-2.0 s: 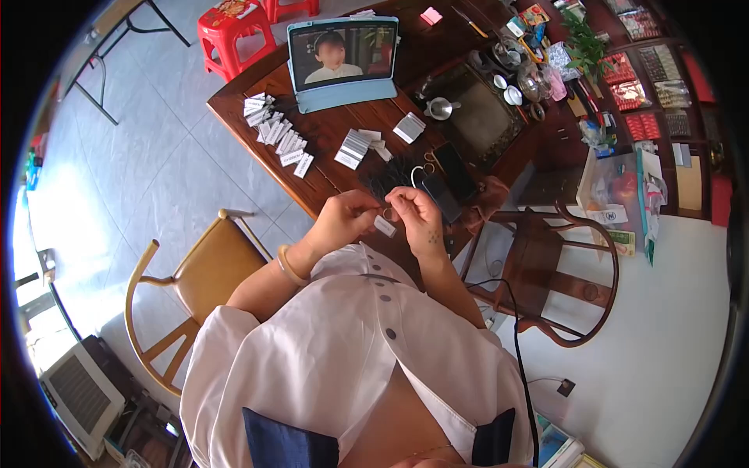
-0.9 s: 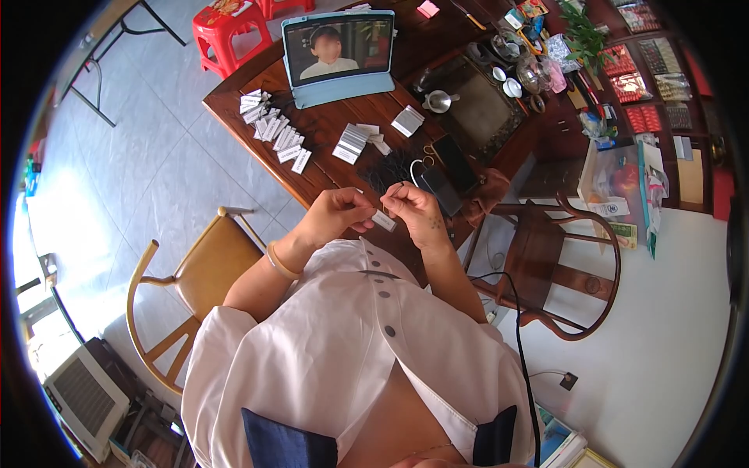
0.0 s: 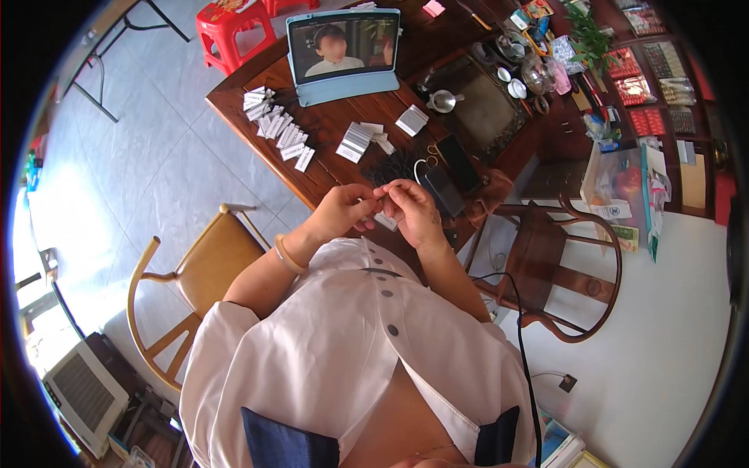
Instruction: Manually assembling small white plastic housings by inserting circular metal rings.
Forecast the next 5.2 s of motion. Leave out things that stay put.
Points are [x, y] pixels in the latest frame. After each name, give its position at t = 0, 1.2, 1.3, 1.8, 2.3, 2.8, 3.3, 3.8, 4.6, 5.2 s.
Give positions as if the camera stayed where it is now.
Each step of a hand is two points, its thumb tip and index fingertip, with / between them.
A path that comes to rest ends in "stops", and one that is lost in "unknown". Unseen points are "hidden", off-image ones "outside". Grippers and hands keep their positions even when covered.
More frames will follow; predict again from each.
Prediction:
white tag with black string: [379, 211] [312, 157] [315, 162] [311, 173] stops
white rectangular tag: hidden hidden hidden hidden [343, 211] [342, 215] [365, 237] [369, 235] [378, 231] [372, 224]
small stack of white tags: [386, 221] [358, 202] [359, 203] [366, 208] [386, 218] [384, 218] [377, 238] hidden hidden hidden
left hand: [376, 200]/[379, 203] [320, 154]/[317, 142] [327, 162]/[324, 150] [360, 209]/[365, 200] [343, 217]/[349, 217] [345, 219]/[351, 220] [367, 222]/[368, 226] [377, 229]/[380, 234] [377, 220]/[380, 225] [374, 223]/[378, 232]
right hand: [393, 188]/[384, 188] [357, 210]/[366, 190] [359, 207]/[367, 190] [363, 207]/[365, 209] [390, 226]/[398, 216] [392, 226]/[398, 220] [378, 238]/[381, 229] [381, 237]/[385, 228] [369, 246]/[383, 217] [368, 250]/[383, 214]

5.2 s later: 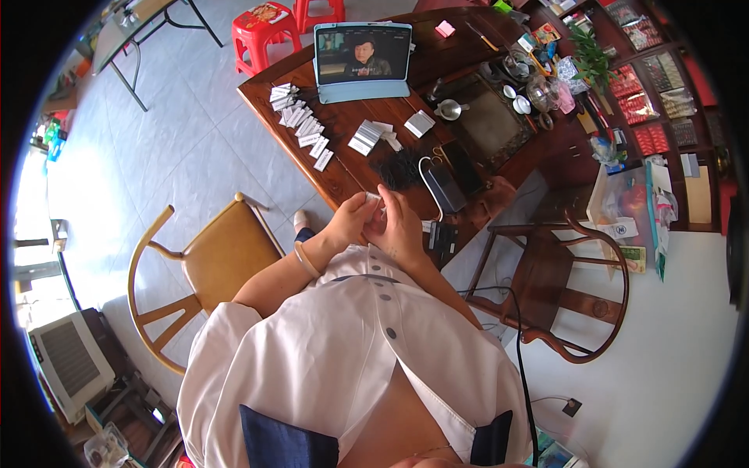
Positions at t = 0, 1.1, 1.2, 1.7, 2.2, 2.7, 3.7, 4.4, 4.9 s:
white rectangular tag: [373, 199] [379, 197] [380, 195] [352, 188] [348, 191] [346, 188] [343, 178] [359, 181] [363, 179]
thin black string loop: hidden hidden hidden hidden hidden [394, 182] [393, 195] [376, 192] [385, 192]
left hand: [375, 200]/[378, 209] [381, 198]/[387, 204] [382, 197]/[388, 203] [353, 190]/[360, 194] [350, 192]/[354, 200] [353, 190]/[352, 196] [362, 181]/[353, 179] [374, 194]/[362, 186] [375, 186]/[372, 184]
right hand: [367, 224]/[382, 186] [372, 219]/[385, 186] [373, 219]/[386, 186] [403, 216]/[410, 203] [393, 184]/[399, 185] [395, 185]/[401, 184] [396, 200]/[398, 193] [380, 209]/[382, 189] [389, 195]/[394, 192]

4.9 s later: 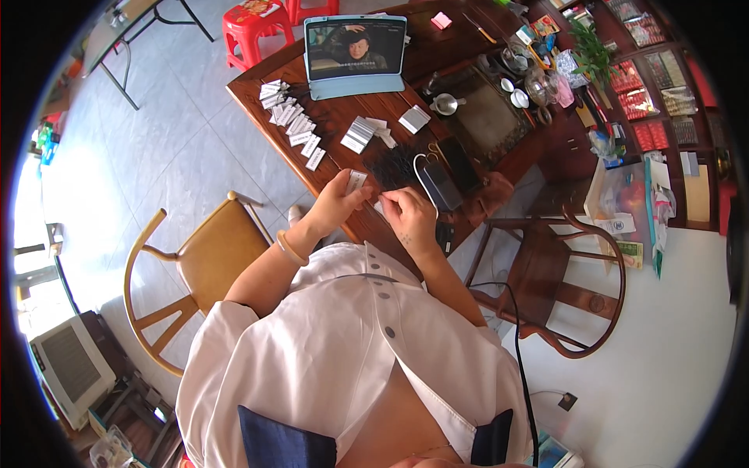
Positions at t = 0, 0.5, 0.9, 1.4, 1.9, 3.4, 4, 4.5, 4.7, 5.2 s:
white rectangular tag: [356, 181] [371, 183] [377, 184] [373, 187] [373, 188] [374, 182] [378, 195] stops
left hand: [369, 188]/[366, 186] [369, 191]/[368, 187] [362, 198]/[373, 180] [367, 197]/[371, 185] [365, 200]/[371, 184] [362, 197]/[370, 175] [374, 200]/[381, 203] [374, 197]/[379, 201] [376, 197]/[380, 195] [379, 195]/[383, 192]
right hand: [383, 199]/[388, 196] [377, 190]/[384, 189] [378, 192]/[385, 190] [376, 194]/[383, 194] [376, 192]/[382, 192] [374, 190]/[372, 196] [391, 182]/[385, 183] [391, 190]/[393, 180] [389, 196]/[389, 185] [394, 192]/[398, 179]

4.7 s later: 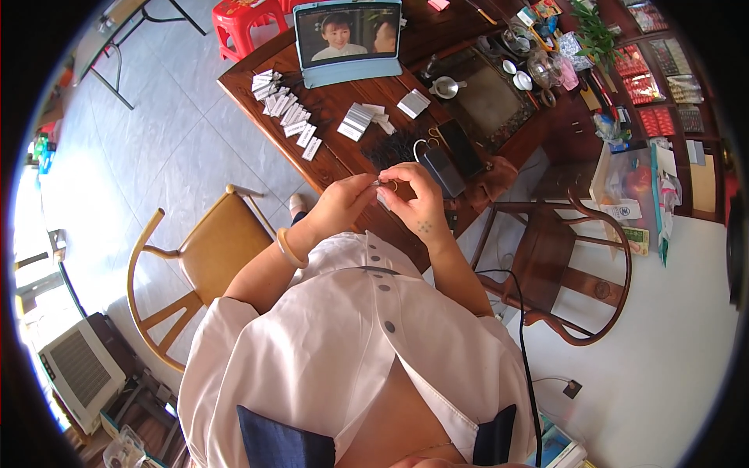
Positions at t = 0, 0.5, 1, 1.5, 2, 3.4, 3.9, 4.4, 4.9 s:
white rectangular tag: [376, 185] [376, 184] [376, 190] [377, 189] [380, 185] [380, 192] [380, 195] [379, 199] [379, 203]
thin black string loop: [382, 184] [385, 183] [383, 189] [389, 183] [401, 174] [394, 186] [400, 190] [399, 186] [381, 196]
left hand: [374, 188]/[378, 185] [377, 185]/[382, 183] [380, 191]/[384, 195] [379, 191]/[382, 191] [380, 190]/[383, 191] [376, 202]/[376, 198] [385, 202]/[386, 180] [383, 198]/[385, 193] [376, 188]/[378, 187]
right hand: [387, 187]/[387, 176] [393, 182]/[397, 169] [391, 190]/[391, 175] [406, 177]/[400, 165] [431, 161]/[417, 156] [395, 187]/[393, 189] [388, 195]/[387, 191] [405, 184]/[408, 180] [386, 202]/[388, 196]

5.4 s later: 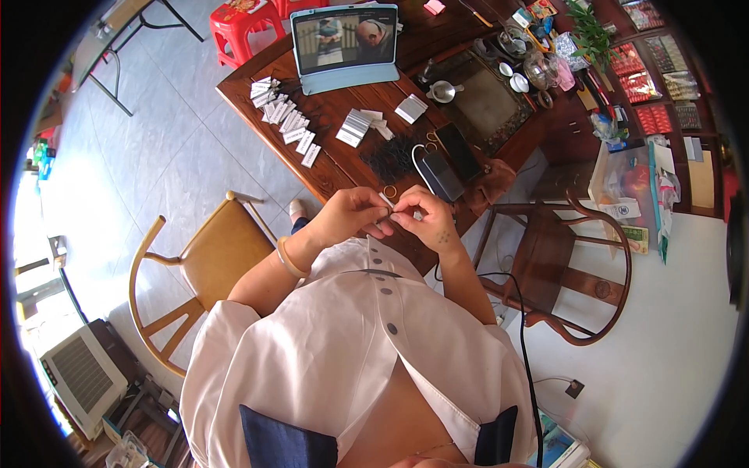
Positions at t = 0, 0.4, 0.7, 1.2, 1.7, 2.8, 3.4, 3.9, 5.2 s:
white rectangular tag: [385, 200] [386, 202] [391, 207] [386, 202] [384, 208] [382, 212] [385, 199] [377, 198] [331, 178]
thin black string loop: [390, 213] [390, 217] [389, 209] [388, 196] [393, 193] [389, 198] [400, 194] [378, 189] hidden
left hand: [383, 208]/[385, 210] [387, 219]/[387, 222] [382, 202]/[382, 202] [376, 190]/[383, 189] [381, 195]/[390, 193] [382, 196]/[387, 201] [381, 206]/[378, 208] [369, 195]/[372, 197] [331, 179]/[330, 172]
right hand: [395, 215]/[399, 208] [395, 219]/[402, 210] [385, 210]/[394, 201] [392, 200]/[395, 193] [407, 184]/[409, 180] [395, 197]/[393, 188] [399, 197]/[401, 199] [383, 187]/[375, 187] [364, 167]/[366, 161]

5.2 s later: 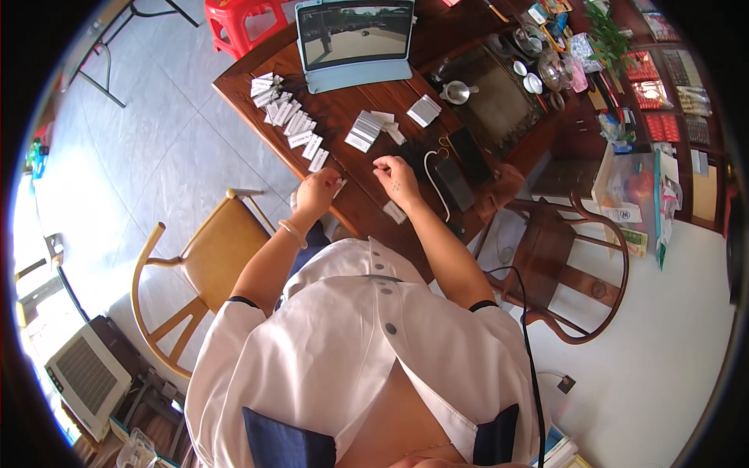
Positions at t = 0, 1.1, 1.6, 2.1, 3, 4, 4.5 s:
white rectangular tag: [339, 186] hidden [317, 161] stops
bunch of loose white tags: [393, 131] [385, 122] [389, 123] [355, 196] [355, 198] [366, 191] [366, 191]
left hand: [339, 186]/[338, 178] [352, 162]/[357, 150] [358, 156]/[365, 143] [338, 188]/[339, 181] [336, 198]/[334, 196] [350, 196]/[354, 192] [379, 211]/[379, 215]
right hand: [374, 173]/[376, 167] [387, 135]/[398, 127] [389, 135]/[401, 130] [366, 194]/[364, 187] [365, 196]/[367, 189] [414, 214]/[415, 216] [380, 219]/[394, 212]

